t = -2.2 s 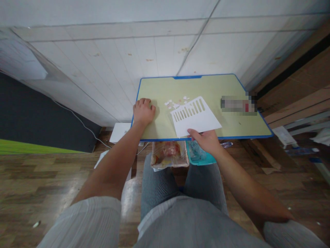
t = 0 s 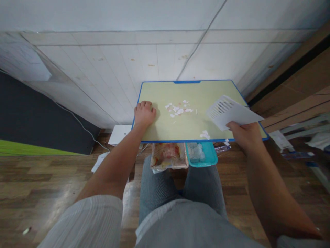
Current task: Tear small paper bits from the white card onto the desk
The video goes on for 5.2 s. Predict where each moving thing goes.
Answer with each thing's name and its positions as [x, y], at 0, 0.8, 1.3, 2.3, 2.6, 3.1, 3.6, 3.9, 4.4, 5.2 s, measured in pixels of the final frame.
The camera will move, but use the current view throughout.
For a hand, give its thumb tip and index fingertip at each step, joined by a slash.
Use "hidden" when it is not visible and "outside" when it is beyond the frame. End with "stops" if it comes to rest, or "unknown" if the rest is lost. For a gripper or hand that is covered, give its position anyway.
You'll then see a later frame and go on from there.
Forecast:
white slotted plastic card: [232, 114] [222, 141] [242, 126] [204, 100] [208, 100] [209, 110] [220, 106] [220, 96] [213, 95] [212, 109]
left hand: [153, 109]/[152, 105] [153, 108]/[152, 105] [152, 108]/[151, 105] [148, 110]/[148, 106] [149, 110]/[149, 106] [154, 99]/[154, 95] [158, 94]/[159, 90] [159, 95]/[160, 92] stops
right hand: [224, 125]/[224, 124] [216, 140]/[210, 143] [230, 133]/[232, 127] [196, 108]/[195, 115] [199, 109]/[199, 116] [199, 119]/[202, 127] [207, 113]/[208, 120] [206, 104]/[208, 110] [200, 104]/[203, 109] [200, 118]/[203, 128]

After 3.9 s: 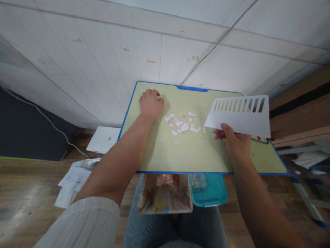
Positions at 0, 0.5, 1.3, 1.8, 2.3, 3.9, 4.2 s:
white slotted plastic card: [239, 116] [229, 112] [230, 132] [232, 141] [234, 149] [243, 149] hidden
right hand: [219, 123]/[220, 129] [212, 121]/[214, 127] [212, 141]/[214, 155] [211, 150]/[212, 162] [211, 156]/[215, 173] [226, 160]/[230, 167] unknown

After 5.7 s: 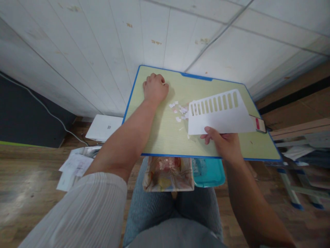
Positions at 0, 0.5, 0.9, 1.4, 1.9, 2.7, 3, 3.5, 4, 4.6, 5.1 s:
white slotted plastic card: [219, 114] [239, 114] [252, 122] [247, 125] [236, 137] [222, 124] [206, 129] [201, 137] [226, 118] [234, 106] [231, 108]
right hand: [204, 127]/[209, 139] [220, 126]/[221, 132] [229, 132]/[233, 135] [226, 136]/[232, 139] [224, 146]/[229, 154] [215, 135]/[217, 133] [206, 139]/[204, 132] [203, 145]/[197, 135] [214, 127]/[217, 128] [213, 113]/[213, 120] [214, 114]/[213, 122]

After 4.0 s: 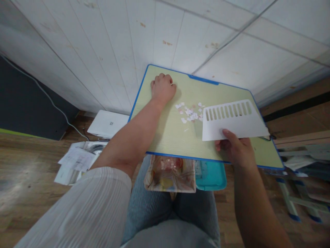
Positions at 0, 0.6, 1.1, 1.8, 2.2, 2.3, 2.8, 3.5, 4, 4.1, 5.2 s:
white slotted plastic card: [232, 122] [240, 110] [237, 113] [237, 118] [229, 117] [224, 117] [222, 118] [226, 119] [224, 135] [220, 136] [241, 120]
left hand: [170, 86]/[172, 83] [170, 86]/[172, 84] [169, 87]/[171, 84] [164, 89]/[167, 87] [165, 89]/[167, 88] [165, 89]/[167, 88] [166, 89]/[168, 88] [167, 89]/[170, 87] [170, 87]/[171, 87] [171, 88]/[173, 87] [161, 90]/[158, 86]
right hand: [219, 130]/[222, 131] [219, 117]/[218, 123] [220, 118]/[218, 125] [219, 121]/[216, 127] [212, 121]/[212, 131] [208, 123]/[208, 134] [208, 126]/[208, 135] [210, 130]/[209, 139] [206, 145]/[206, 156] [204, 148]/[204, 156] [218, 123]/[214, 132]

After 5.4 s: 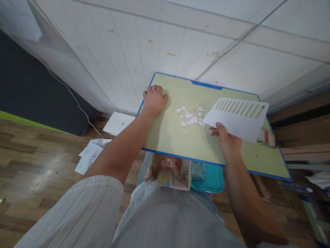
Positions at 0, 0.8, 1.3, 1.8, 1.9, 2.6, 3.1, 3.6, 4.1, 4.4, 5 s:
white slotted plastic card: [236, 118] [236, 131] [246, 136] [256, 143] [256, 144] [258, 139] [249, 137] [259, 150] [264, 137] [257, 141] [250, 151]
small white paper scrap: hidden [199, 130] [208, 137] [213, 141] [213, 141] [210, 138] [210, 140] hidden hidden hidden hidden
right hand: [216, 122]/[213, 131] [218, 138]/[219, 148] [224, 139]/[225, 150] [231, 144]/[231, 154] [232, 143]/[232, 155] [232, 140]/[229, 151] [227, 142]/[228, 155] [234, 156]/[238, 169] [238, 138]/[236, 145] [234, 146]/[236, 156] [231, 155]/[235, 169]

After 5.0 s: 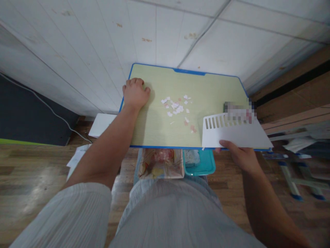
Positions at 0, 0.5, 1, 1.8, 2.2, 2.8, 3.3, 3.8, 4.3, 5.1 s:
white slotted plastic card: [234, 132] [228, 123] [227, 125] [234, 114] [222, 124] [222, 123] [223, 120] [205, 128] [202, 129] [216, 116]
right hand: [217, 139]/[222, 151] [209, 131]/[211, 144] [212, 136]/[218, 147] [215, 125]/[217, 133] [206, 135]/[210, 146] [204, 134]/[209, 144] [207, 128]/[208, 140] [190, 141]/[194, 152] [188, 142]/[193, 154] [199, 125]/[202, 138]

